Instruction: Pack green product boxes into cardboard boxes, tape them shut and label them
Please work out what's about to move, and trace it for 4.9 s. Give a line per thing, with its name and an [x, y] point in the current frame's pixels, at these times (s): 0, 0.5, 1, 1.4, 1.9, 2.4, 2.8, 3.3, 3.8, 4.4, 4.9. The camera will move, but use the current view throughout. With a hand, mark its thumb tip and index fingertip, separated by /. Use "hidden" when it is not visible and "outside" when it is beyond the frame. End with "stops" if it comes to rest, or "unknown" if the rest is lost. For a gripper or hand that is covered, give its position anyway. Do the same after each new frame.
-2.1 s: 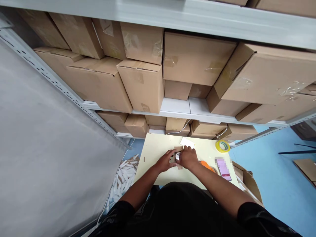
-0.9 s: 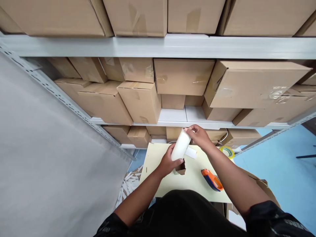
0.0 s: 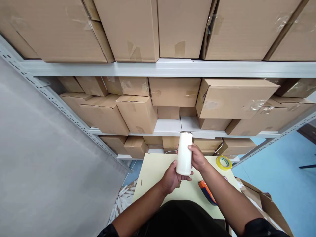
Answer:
white bottle with metallic lid: [185, 153] [184, 155] [181, 155] [179, 157] [173, 158] [183, 157] [187, 156] [187, 153] [185, 153] [183, 161] [180, 161]
left hand: [178, 160]/[187, 161] [175, 160]/[183, 159] [173, 161]/[185, 163] [174, 171]/[180, 162] [165, 164]/[178, 166] [177, 169]/[181, 160] [183, 171]/[185, 161] [176, 163]/[189, 166] [176, 163]/[181, 160] [188, 179]/[184, 163] [187, 178]/[181, 160]
right hand: [187, 145]/[182, 143] [187, 143]/[181, 142] [187, 143]/[180, 142] [182, 152]/[178, 143] [179, 157]/[175, 145] [184, 149]/[183, 141] [187, 149]/[188, 140] [190, 141]/[187, 141] [186, 140]/[186, 141] [181, 158]/[184, 147] [178, 168]/[182, 149]

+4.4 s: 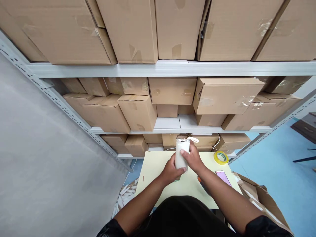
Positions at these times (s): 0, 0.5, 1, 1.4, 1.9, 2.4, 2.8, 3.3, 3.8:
white bottle with metallic lid: [182, 153] [179, 153] [181, 158] [185, 156] [179, 163] [177, 169] [177, 169] [175, 168] [178, 169]
green and white product box: [177, 178] [177, 178] [175, 174] [174, 171] [175, 174] [175, 174] [175, 173] [173, 171] [177, 172]
left hand: [187, 169]/[183, 155] [186, 168]/[180, 153] [182, 172]/[179, 157] [175, 176]/[174, 163] [176, 179]/[174, 164] [176, 178]/[174, 164] [176, 178]/[174, 164] [175, 177]/[174, 164] [175, 176]/[171, 164]
right hand: [180, 150]/[183, 141] [177, 159]/[181, 142] [182, 153]/[184, 144] [189, 149]/[193, 144] [182, 159]/[186, 152] [177, 173]/[178, 163] [176, 172]/[178, 165] [175, 172]/[178, 166] [182, 174]/[182, 168]

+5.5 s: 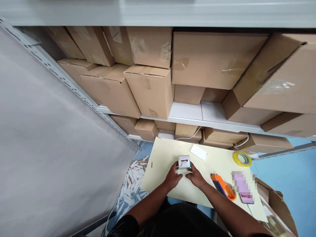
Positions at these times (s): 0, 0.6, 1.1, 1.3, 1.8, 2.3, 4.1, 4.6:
green and white product box: [184, 164] [160, 143] stops
left hand: [182, 176]/[178, 162] [158, 150]/[158, 141] [153, 176]/[151, 171] [156, 202]/[154, 198] outside unknown
right hand: [187, 175]/[186, 161] [159, 150]/[163, 140] [178, 172]/[179, 166] [186, 181]/[186, 175] outside/[177, 233] outside unknown

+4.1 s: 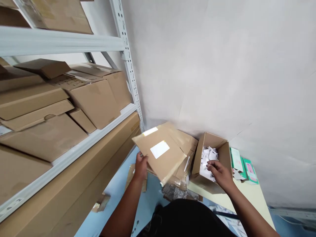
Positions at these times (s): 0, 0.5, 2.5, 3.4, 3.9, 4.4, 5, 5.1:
brown cardboard box with white labels: [159, 151] [181, 145] outside outside outside outside outside outside
left hand: [149, 154]/[145, 152] [150, 151]/[147, 143] unknown
right hand: [208, 164]/[207, 164] [232, 164]/[235, 155] unknown

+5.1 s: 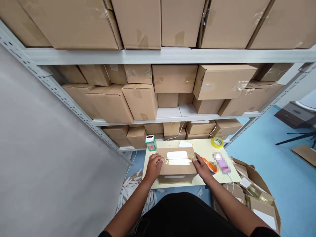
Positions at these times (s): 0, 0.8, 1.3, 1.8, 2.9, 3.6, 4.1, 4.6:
brown cardboard box with white labels: [177, 164] [175, 164] [178, 170] [177, 170] [179, 171] [179, 171] [178, 170] [182, 170]
orange and blue tape dispenser: [210, 166] [210, 166] [210, 166] [210, 166] [184, 155] [176, 163] [176, 163] [183, 161]
left hand: [162, 160]/[164, 158] [161, 160]/[161, 151] [165, 164]/[165, 155] [169, 164]/[173, 158] [170, 151]/[174, 158] [153, 165]/[155, 166] [163, 168]/[160, 155] [172, 171]/[167, 155]
right hand: [193, 159]/[194, 153] [193, 159]/[192, 157] [196, 166]/[197, 162] [197, 160]/[195, 159] [185, 155]/[187, 158] [177, 164]/[183, 163] [176, 164]/[181, 164] [184, 164]/[188, 161]

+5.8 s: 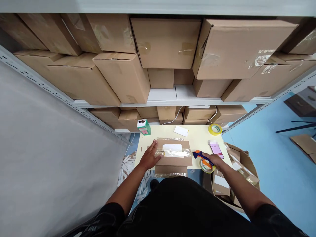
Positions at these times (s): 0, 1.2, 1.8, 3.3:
brown cardboard box with white labels: [172, 156] [170, 155] [170, 150] [167, 148]
left hand: [161, 155]/[157, 141] [153, 149]/[154, 147] [154, 164]/[153, 153] [149, 155]/[150, 149]

